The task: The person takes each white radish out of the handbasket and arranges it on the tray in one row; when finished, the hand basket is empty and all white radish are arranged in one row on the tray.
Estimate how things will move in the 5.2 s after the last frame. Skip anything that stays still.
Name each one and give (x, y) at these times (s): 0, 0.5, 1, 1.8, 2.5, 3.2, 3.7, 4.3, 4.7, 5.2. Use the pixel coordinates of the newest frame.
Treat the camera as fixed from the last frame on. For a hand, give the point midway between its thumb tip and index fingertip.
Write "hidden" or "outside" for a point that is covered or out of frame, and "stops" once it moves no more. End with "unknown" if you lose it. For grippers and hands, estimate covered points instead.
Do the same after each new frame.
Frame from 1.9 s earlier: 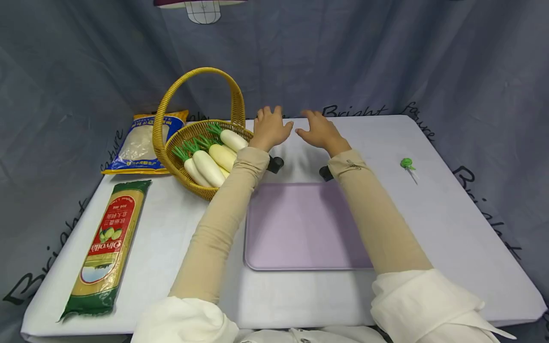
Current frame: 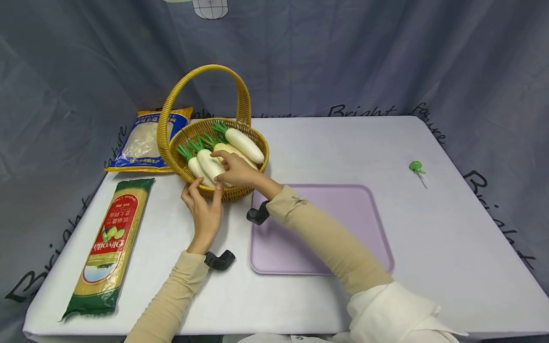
white radish with green leaves: (211, 167) (211, 165) (211, 166) (213, 161) (218, 149) (255, 166) (279, 212) (264, 230) (260, 230) (256, 231)
right hand: (216, 166) (218, 167) (217, 166) (215, 164) (225, 144) (267, 163) (290, 210) (271, 231) (269, 229) (274, 222)

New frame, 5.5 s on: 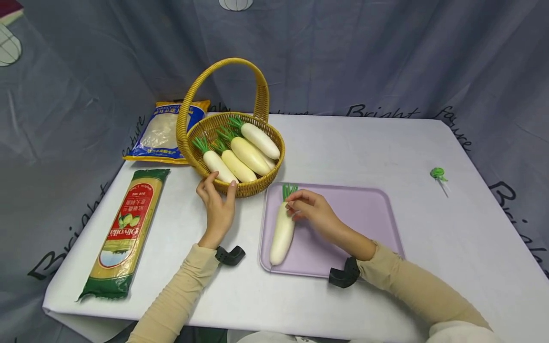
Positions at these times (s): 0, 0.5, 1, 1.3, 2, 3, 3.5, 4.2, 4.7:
white radish with green leaves: (260, 141) (260, 141) (260, 141) (260, 141) (260, 140) (259, 141) (258, 140) (266, 125) (308, 162)
right hand: (293, 203) (304, 178) (296, 146) (289, 131) (265, 129) (261, 134) (263, 132) (276, 117) (320, 154)

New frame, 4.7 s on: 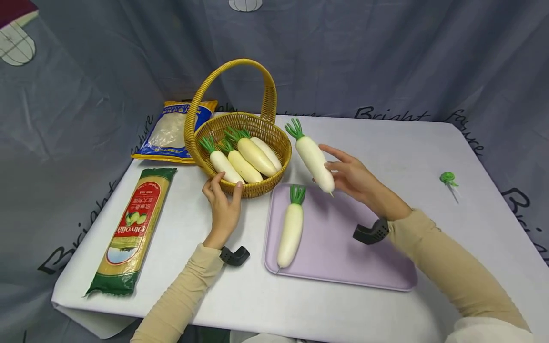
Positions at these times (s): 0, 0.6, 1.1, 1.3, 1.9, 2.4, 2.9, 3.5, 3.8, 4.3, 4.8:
white radish with green leaves: (315, 164) (322, 222) (311, 230) (301, 233) stops
right hand: (328, 157) (333, 213) (323, 225) (318, 230) (315, 223) (307, 183) (282, 141) (261, 137) (263, 147) (260, 154) (256, 152)

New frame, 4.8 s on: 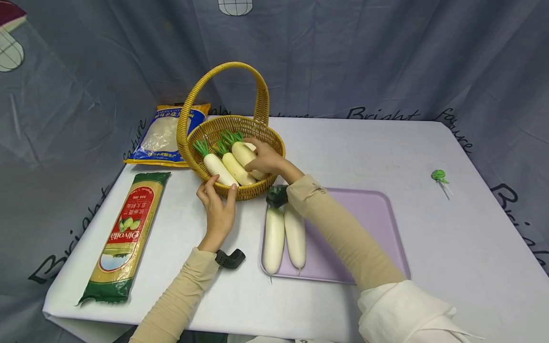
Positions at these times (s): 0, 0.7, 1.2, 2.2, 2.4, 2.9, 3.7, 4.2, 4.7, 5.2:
yellowish radish with green leaves: (248, 159) (247, 161) (246, 159) (293, 173) (307, 190) (319, 228) (315, 237) stops
right hand: (249, 154) (245, 156) (249, 150) (305, 166) (320, 186) (324, 227) (318, 235) (317, 225) (308, 180) (276, 147)

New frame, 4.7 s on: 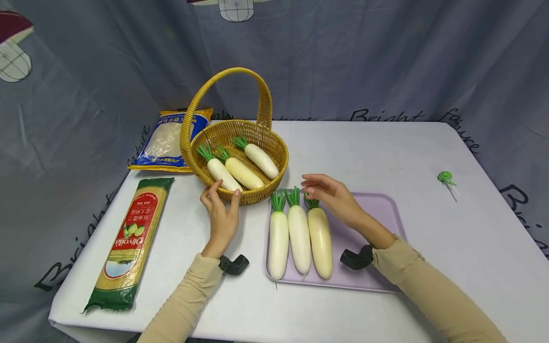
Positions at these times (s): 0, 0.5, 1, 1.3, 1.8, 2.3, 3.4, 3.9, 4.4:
white radish with green leaves: (262, 161) (262, 161) (262, 161) (262, 161) (260, 160) (258, 161) (251, 159) (256, 156) (304, 167)
right hand: (311, 184) (278, 150) (259, 145) (262, 148) (266, 154) (263, 155) (256, 151) (263, 149) (314, 162)

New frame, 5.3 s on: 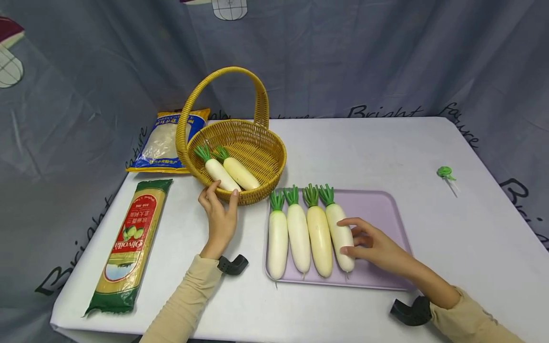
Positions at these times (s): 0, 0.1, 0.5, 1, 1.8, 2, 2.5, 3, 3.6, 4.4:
right hand: (347, 239) (345, 239) (343, 235) (349, 225) (316, 168) (295, 157) (257, 147) (246, 161) (249, 168) (240, 169)

